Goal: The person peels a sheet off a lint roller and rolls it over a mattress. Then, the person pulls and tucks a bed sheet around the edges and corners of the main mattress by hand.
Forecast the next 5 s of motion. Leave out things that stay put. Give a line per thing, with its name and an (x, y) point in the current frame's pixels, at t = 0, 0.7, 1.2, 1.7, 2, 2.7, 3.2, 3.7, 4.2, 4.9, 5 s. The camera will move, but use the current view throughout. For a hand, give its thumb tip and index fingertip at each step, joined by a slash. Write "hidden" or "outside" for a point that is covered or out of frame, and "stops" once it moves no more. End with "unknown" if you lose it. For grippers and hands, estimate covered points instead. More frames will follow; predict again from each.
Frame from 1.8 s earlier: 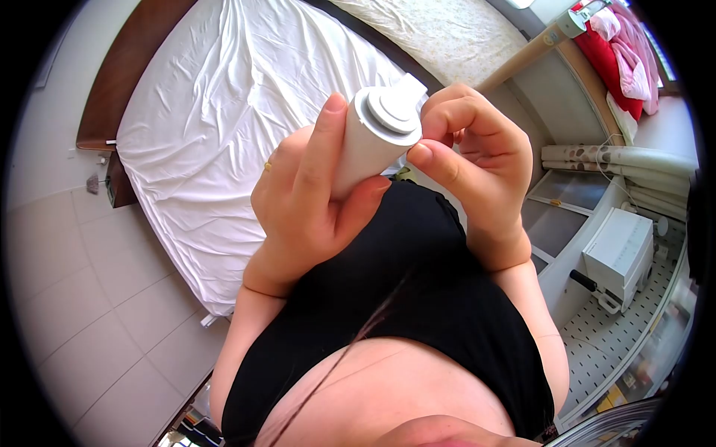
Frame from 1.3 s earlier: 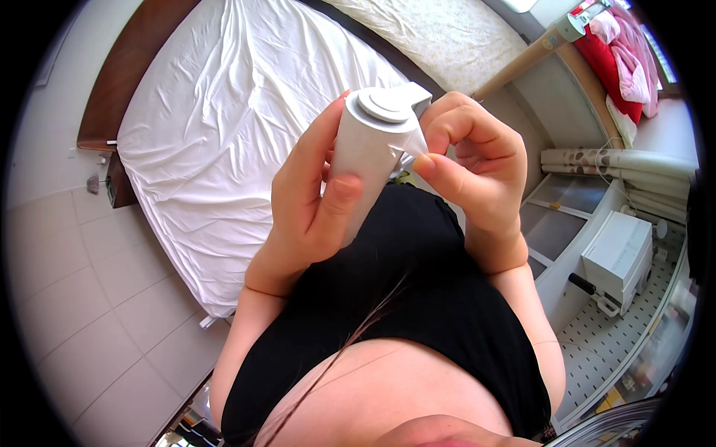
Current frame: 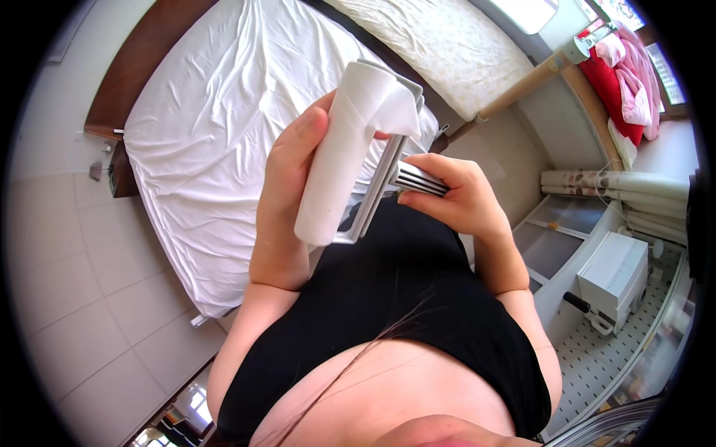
white lint roller: (345, 154) (368, 124) (371, 115) (375, 107) (382, 102) (403, 91) (405, 93) (433, 105) (466, 114) (525, 244) (522, 245)
white adhesive lint sheet: (369, 117) (356, 116) (362, 117) (360, 114) (360, 111) (342, 128) (308, 136) (222, 174) (318, 177) (464, 299) (494, 309)
left hand: (318, 103)/(363, 94) (350, 125)/(339, 115) (351, 114)/(348, 105) (345, 133)/(339, 126) (330, 138)/(322, 134) (273, 152)/(257, 154) (221, 156)/(211, 151) (123, 192)/(124, 181) (331, 129)/(341, 133) (496, 288)/(496, 287) (516, 287)/(512, 290)
right hand: (405, 202)/(405, 167) (410, 179)/(413, 147) (413, 176)/(413, 142) (419, 166)/(420, 133) (422, 155)/(427, 124) (433, 146)/(439, 120) (436, 142)/(440, 121) (455, 145)/(462, 132) (463, 167)/(467, 155) (498, 295)/(524, 271) (487, 307)/(531, 293)

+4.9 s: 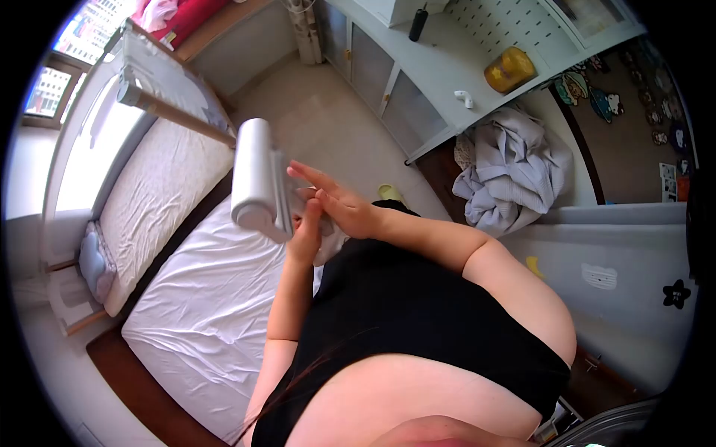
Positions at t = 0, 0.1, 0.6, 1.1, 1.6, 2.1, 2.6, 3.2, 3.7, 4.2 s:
white lint roller: (256, 179) (239, 203) (407, 98) (510, 156) (546, 253) (550, 362) (526, 408) (471, 433) (460, 428) (441, 401)
white adhesive lint sheet: (327, 238) (332, 206) (479, 107) (519, 176) hidden hidden hidden hidden hidden hidden
left hand: (314, 201)/(319, 194) (298, 187)/(314, 181) (466, 124)/(458, 133) (526, 203)/(519, 207) (533, 288)/(531, 287) (526, 383)/(532, 381) (510, 416)/(509, 411) (542, 399)/(543, 408) (486, 391)/(476, 396) (461, 384)/(452, 384)
right hand: (313, 204)/(297, 164) (327, 217)/(311, 159) (482, 107)/(483, 98) (533, 180)/(524, 167) (546, 297)/(531, 290) (546, 381)/(550, 389) (509, 410)/(511, 410) (481, 422)/(479, 420) (484, 416)/(481, 412) (473, 392)/(470, 383)

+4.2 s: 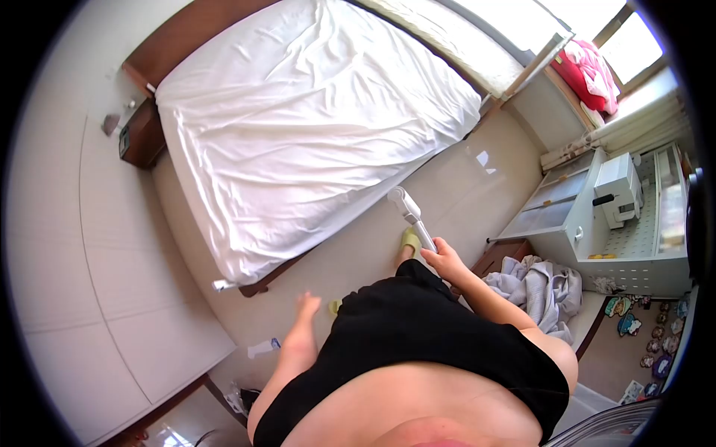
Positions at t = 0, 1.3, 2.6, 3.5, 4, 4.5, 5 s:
white lint roller: (405, 206) (523, 77) (499, 39) (426, 14) (427, 11) outside outside
left hand: (317, 300)/(308, 291) (398, 149)/(389, 154) (402, 54)/(391, 51) (354, 20)/(349, 25) (355, 15)/(350, 21) (356, 27)/(346, 23) outside
right hand: (421, 251)/(426, 248) (527, 95)/(526, 98) (505, 48)/(507, 51) (421, 16)/(427, 19) (420, 14)/(427, 16) outside/(413, 2) (408, 1)/(412, 4)

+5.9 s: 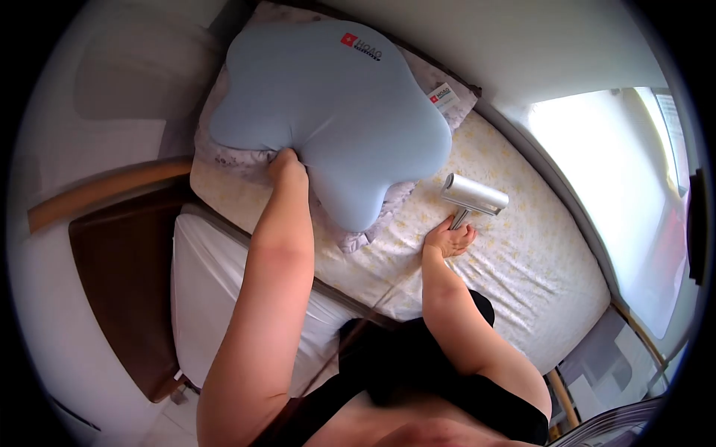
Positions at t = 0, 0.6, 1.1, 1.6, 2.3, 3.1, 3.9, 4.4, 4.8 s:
white lint roller: (475, 194) (500, 241) (640, 402) hidden (658, 368) (303, 153) (484, 253) (518, 265) (540, 272)
stacked blue and lilac pillows: (336, 117) (355, 234) (518, 403) hidden (610, 192) stops
left hand: (291, 150)/(291, 157) (368, 342)/(362, 344) unknown
right hand: (450, 216)/(464, 222) (459, 258)/(452, 259) outside unknown

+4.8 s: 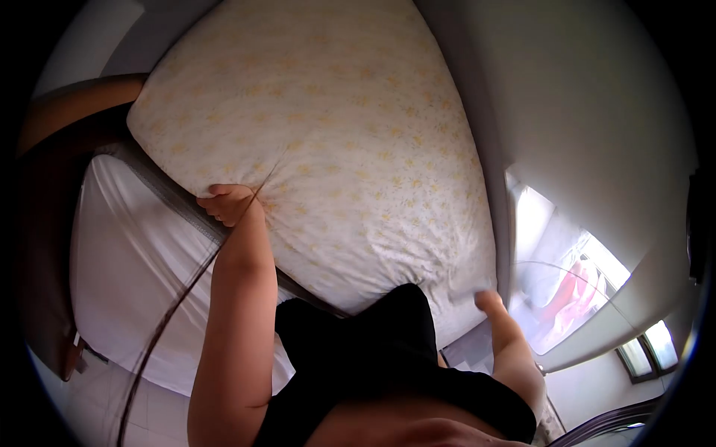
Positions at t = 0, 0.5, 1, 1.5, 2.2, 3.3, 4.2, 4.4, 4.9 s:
white lint roller: (468, 291) (331, 62) (349, 170) (235, 86) (357, 279) (320, 250) (237, 212) (131, 142) (301, 255)
left hand: (211, 188)/(201, 201) (211, 189)/(203, 202) (209, 190)/(200, 203) (209, 192)/(199, 203) (186, 299)/(179, 302) (184, 289)/(180, 300) stops
right hand: (477, 297)/(477, 289) (363, 101)/(360, 73) (369, 213)/(366, 189) (269, 119)/(264, 93) (371, 305)/(371, 290) (342, 287)/(337, 267) (264, 248)/(256, 225) (156, 164)/(148, 139) (317, 286)/(313, 269)

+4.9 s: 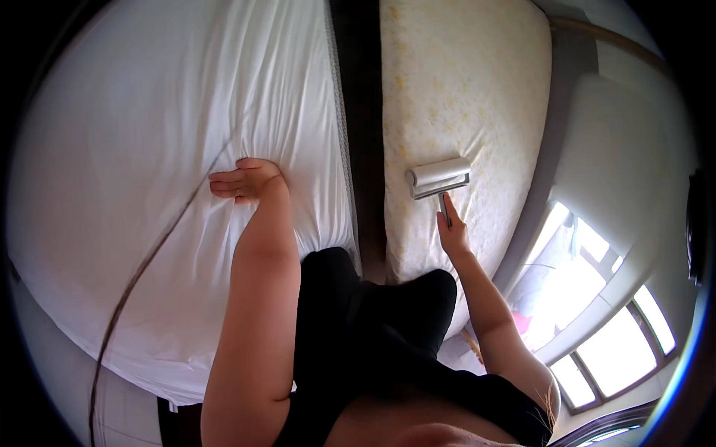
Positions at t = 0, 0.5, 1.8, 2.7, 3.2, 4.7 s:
white lint roller: (439, 177) (429, 249) (446, 296) (396, 359) (381, 367) (390, 383)
small mattress with yellow floral sheet: (459, 140) (459, 140) (459, 140) (407, 255) (396, 248) (413, 313)
left hand: (238, 162)/(212, 181) (232, 162)/(208, 169) (398, 320)/(411, 307) (393, 292)/(388, 282) (397, 276)/(400, 270) unknown
right hand: (439, 215)/(447, 194) (429, 280)/(432, 264) (440, 312)/(446, 303) (390, 354)/(386, 355) (390, 357)/(392, 351) (402, 372)/(405, 367)

